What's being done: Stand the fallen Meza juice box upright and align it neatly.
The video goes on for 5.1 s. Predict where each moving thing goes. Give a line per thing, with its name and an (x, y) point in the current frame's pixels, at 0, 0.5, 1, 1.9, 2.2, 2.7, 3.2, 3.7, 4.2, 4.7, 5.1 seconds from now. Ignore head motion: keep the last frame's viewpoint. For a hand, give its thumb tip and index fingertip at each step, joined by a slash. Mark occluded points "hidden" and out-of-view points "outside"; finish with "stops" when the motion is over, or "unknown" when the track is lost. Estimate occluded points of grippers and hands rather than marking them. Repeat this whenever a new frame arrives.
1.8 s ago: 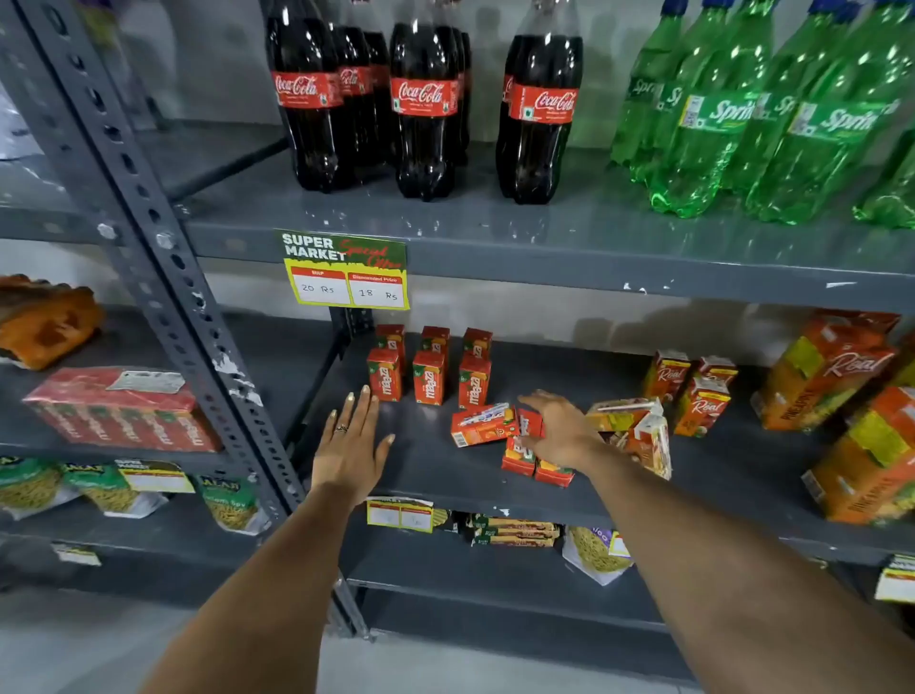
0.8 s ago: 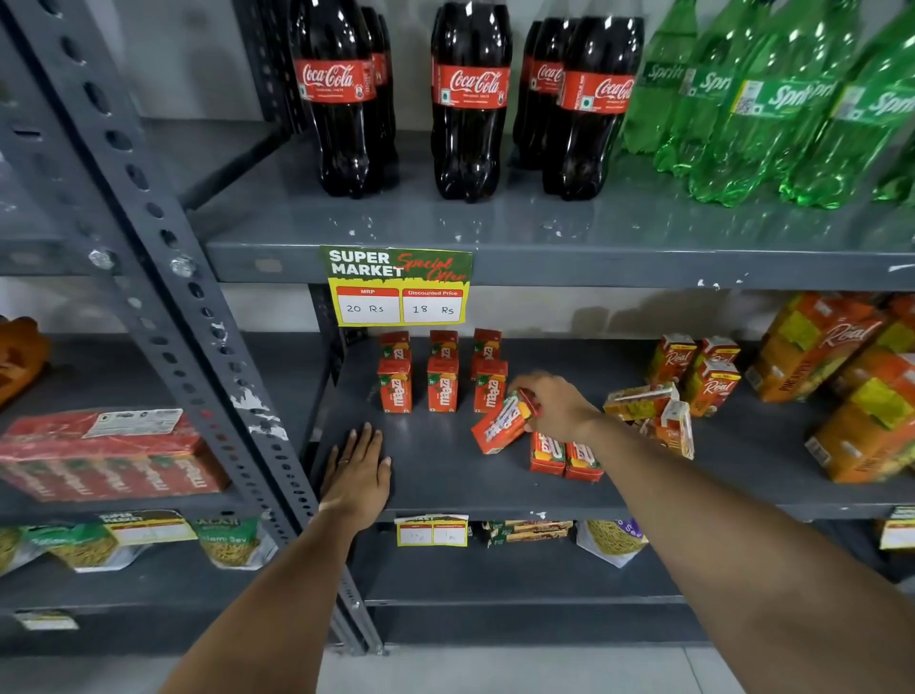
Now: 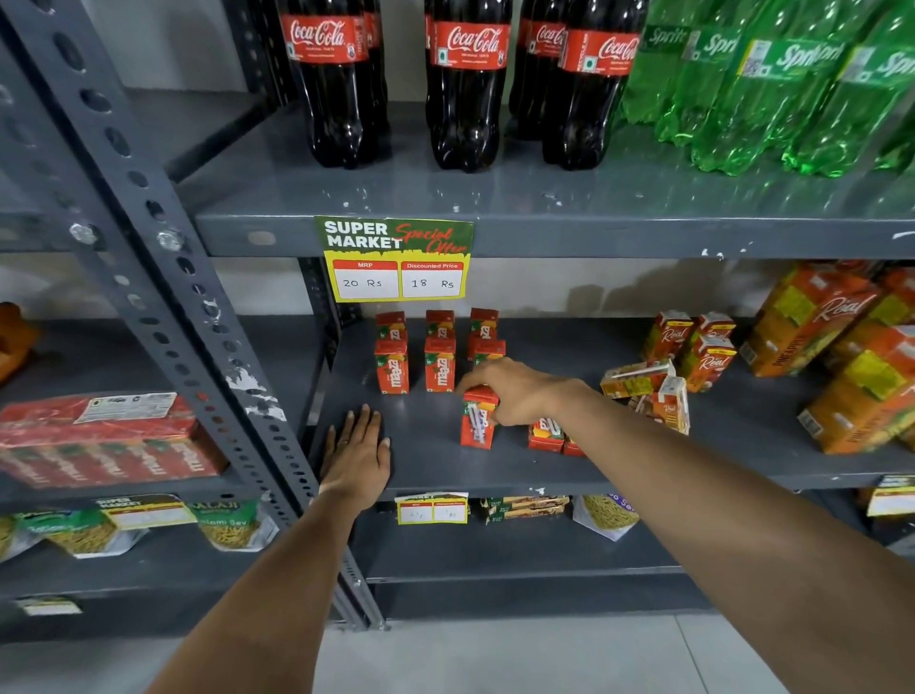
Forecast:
small red Maaza juice box: (479, 419) (458, 417) (457, 417) (453, 424) (450, 421) (441, 423) stops
small red Maaza juice box: (546, 435) (546, 435) (546, 435) (546, 435) (546, 435) (546, 435) (546, 435) (544, 421) (526, 414) (520, 407) (513, 411)
right hand: (494, 415)/(455, 387) (474, 407)/(439, 389) (465, 416)/(443, 377) (467, 410)/(440, 385) (457, 414)/(442, 384) (472, 429)/(440, 381) (561, 453)/(544, 404) (555, 455)/(539, 394) (532, 423)/(522, 413) (522, 409)/(507, 389) (491, 386)/(518, 394)

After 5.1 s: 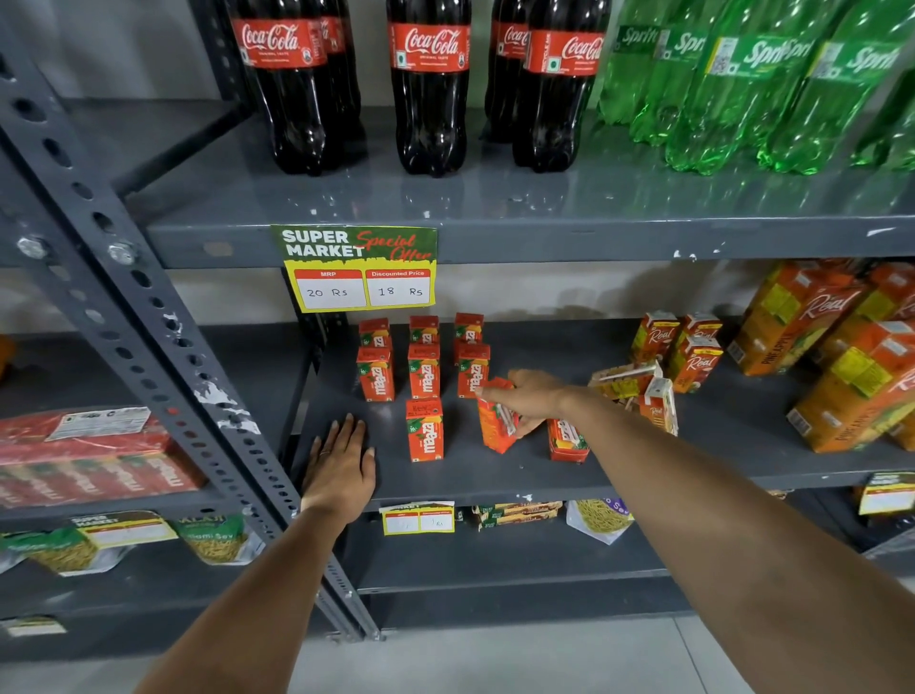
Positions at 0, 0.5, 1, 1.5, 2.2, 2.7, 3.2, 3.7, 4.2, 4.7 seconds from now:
small red Maaza juice box: (497, 416) (498, 423) (492, 421) (485, 425) (486, 425) (475, 425) stops
small red Maaza juice box: (568, 439) (568, 439) (568, 439) (568, 439) (568, 439) (568, 439) (568, 439) (572, 441) (556, 437) (547, 434)
left hand: (365, 446)/(355, 417) (366, 447)/(355, 418) (365, 446)/(355, 418) (365, 446)/(355, 417) (366, 447)/(356, 418) (366, 447)/(356, 417) (365, 447)/(355, 418) (388, 444)/(381, 413) stops
right hand: (474, 392)/(503, 399) (484, 405)/(492, 394) (492, 413)/(482, 385) (501, 417)/(460, 398) (498, 419)/(471, 395) (485, 421)/(470, 393) (527, 438)/(491, 369) (605, 449)/(547, 416) (574, 455)/(540, 411) (557, 452)/(542, 418)

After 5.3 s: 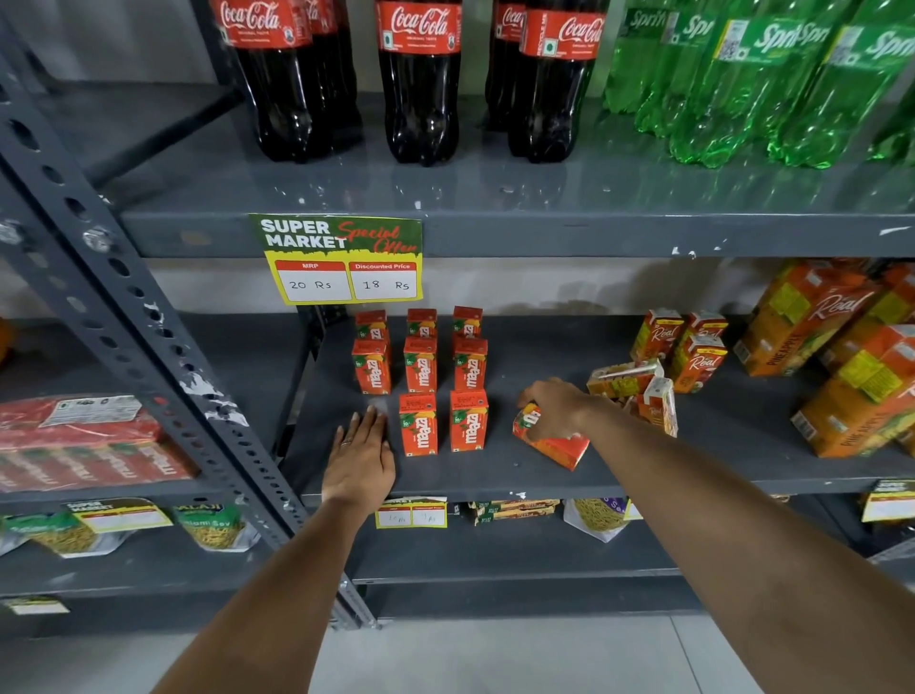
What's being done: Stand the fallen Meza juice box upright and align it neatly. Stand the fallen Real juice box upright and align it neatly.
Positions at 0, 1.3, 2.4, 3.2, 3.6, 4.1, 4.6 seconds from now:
small red Maaza juice box: (550, 439) (524, 421) stops
small orange Real juice box: (661, 405) (661, 405) (661, 405) (661, 405) (661, 405) (712, 436) (717, 430)
left hand: (382, 439)/(376, 408) (383, 440)/(376, 409) (382, 440)/(376, 408) (382, 440)/(376, 408) (379, 479)/(375, 446) (519, 518)/(508, 480) (563, 477)/(554, 440)
right hand: (528, 435)/(521, 401) (521, 406)/(503, 389) (537, 425)/(510, 389) (538, 428)/(518, 387) (615, 387)/(580, 376) (683, 402)/(640, 383) (678, 403)/(640, 376)

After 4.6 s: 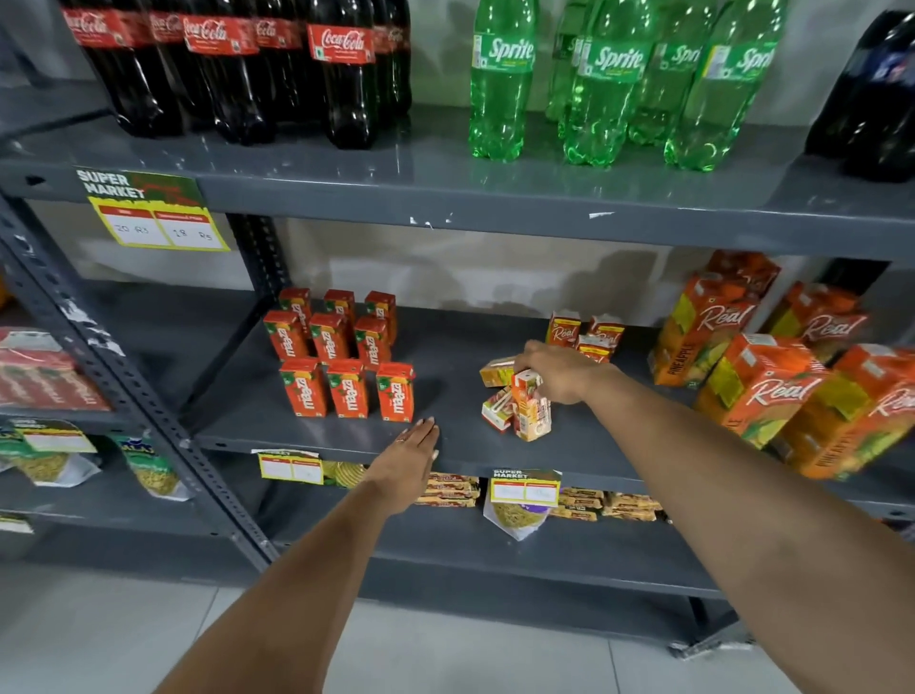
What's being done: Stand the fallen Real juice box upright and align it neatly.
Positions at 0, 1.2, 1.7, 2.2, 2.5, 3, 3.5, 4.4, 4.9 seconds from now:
small orange Real juice box: (530, 406) (617, 401) (611, 410) (608, 413) (608, 411) (606, 411) (581, 415) stops
small orange Real juice box: (499, 372) (499, 372) (499, 372) (499, 372) (499, 372) (499, 372) (499, 372) (488, 379) (482, 385)
right hand: (540, 391)/(513, 365) (617, 399)/(583, 371) (622, 410)/(570, 373) (592, 407)/(579, 389) (608, 424)/(585, 381) (604, 407)/(595, 372) (547, 382)/(551, 351) (506, 389)/(481, 354) (485, 387)/(474, 348)

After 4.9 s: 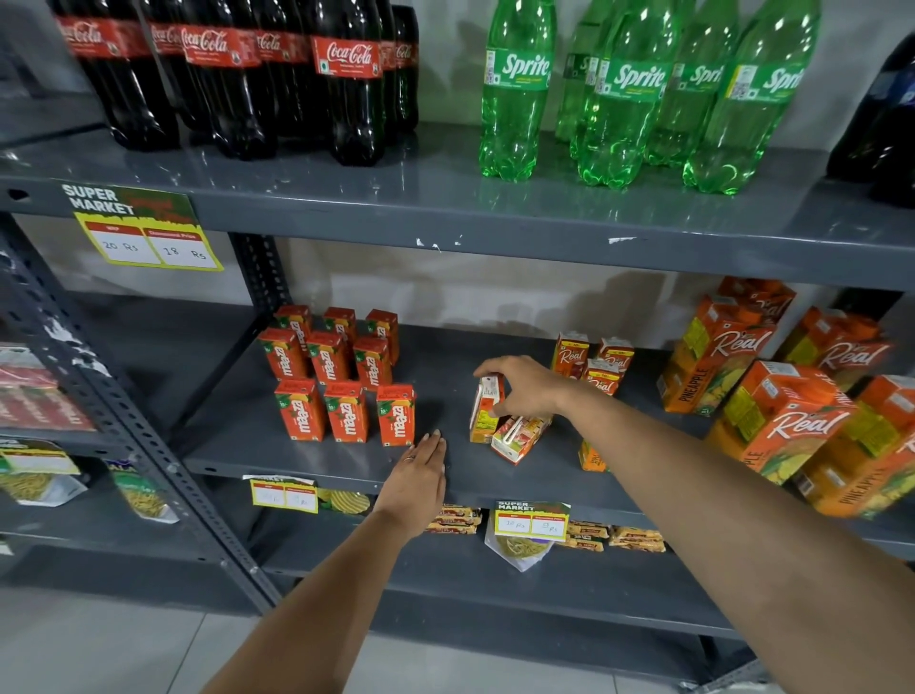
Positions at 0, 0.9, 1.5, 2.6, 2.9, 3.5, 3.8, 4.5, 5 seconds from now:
small orange Real juice box: (486, 409) (488, 434) (488, 432) (481, 411) (494, 418) (494, 425) stops
small orange Real juice box: (520, 435) (520, 435) (520, 435) (520, 435) (520, 435) (520, 435) (535, 435) (541, 433) (540, 408)
right hand: (489, 413)/(479, 371) (499, 429)/(462, 402) (485, 434)/(504, 412) (488, 415)/(500, 390) (497, 416)/(521, 402) (499, 428)/(517, 404) (539, 450)/(536, 407) (542, 453)/(526, 405) (528, 414)/(514, 407)

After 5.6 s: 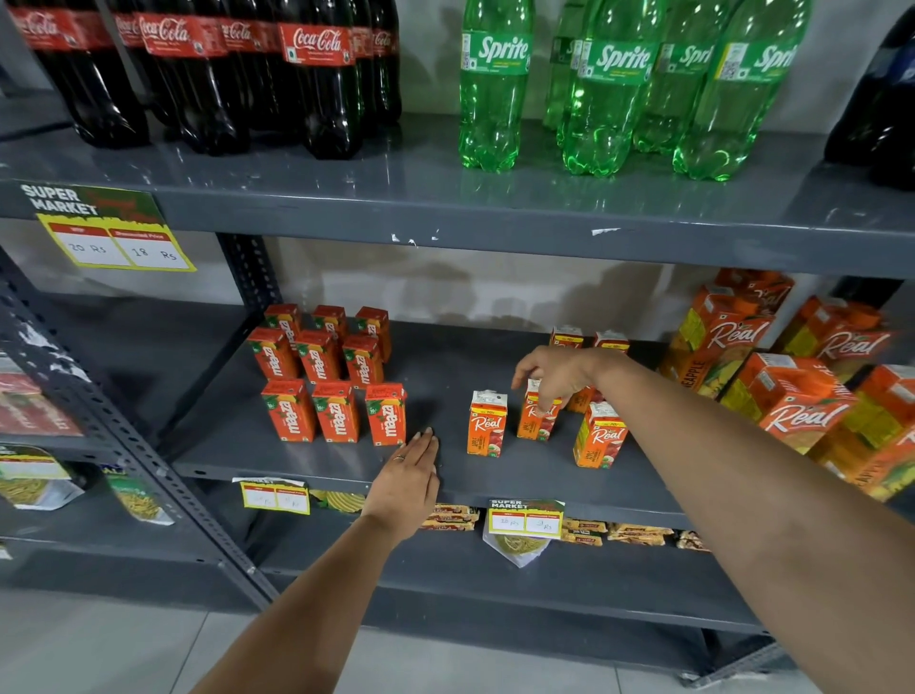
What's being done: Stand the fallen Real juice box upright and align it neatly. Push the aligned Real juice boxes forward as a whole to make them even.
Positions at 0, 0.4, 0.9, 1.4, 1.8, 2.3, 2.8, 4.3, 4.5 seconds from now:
small orange Real juice box: (600, 435) (600, 435) (600, 435) (600, 435) (621, 442) (607, 426) (580, 407) (616, 456) (617, 459)
small orange Real juice box: (488, 424) (488, 424) (488, 424) (488, 424) (488, 424) (488, 422) (500, 418) (524, 455) (524, 456)
small orange Real juice box: (539, 411) (539, 410) (540, 423) (539, 422) (540, 422) (540, 422) (535, 421) (563, 459) (564, 460)
left hand: (433, 464)/(434, 431) (433, 463)/(434, 430) (433, 464)/(433, 431) (434, 465)/(432, 430) (464, 471)/(448, 409) (501, 458)/(488, 426) (517, 452)/(508, 420) (544, 492)/(528, 458) (546, 494)/(531, 458)
right hand: (545, 414)/(518, 390) (555, 409)/(518, 381) (556, 419)/(523, 401) (562, 419)/(530, 379) (595, 436)/(584, 384) (577, 458)/(580, 423) (548, 448)/(551, 407) (574, 492)/(573, 456) (576, 493)/(577, 453)

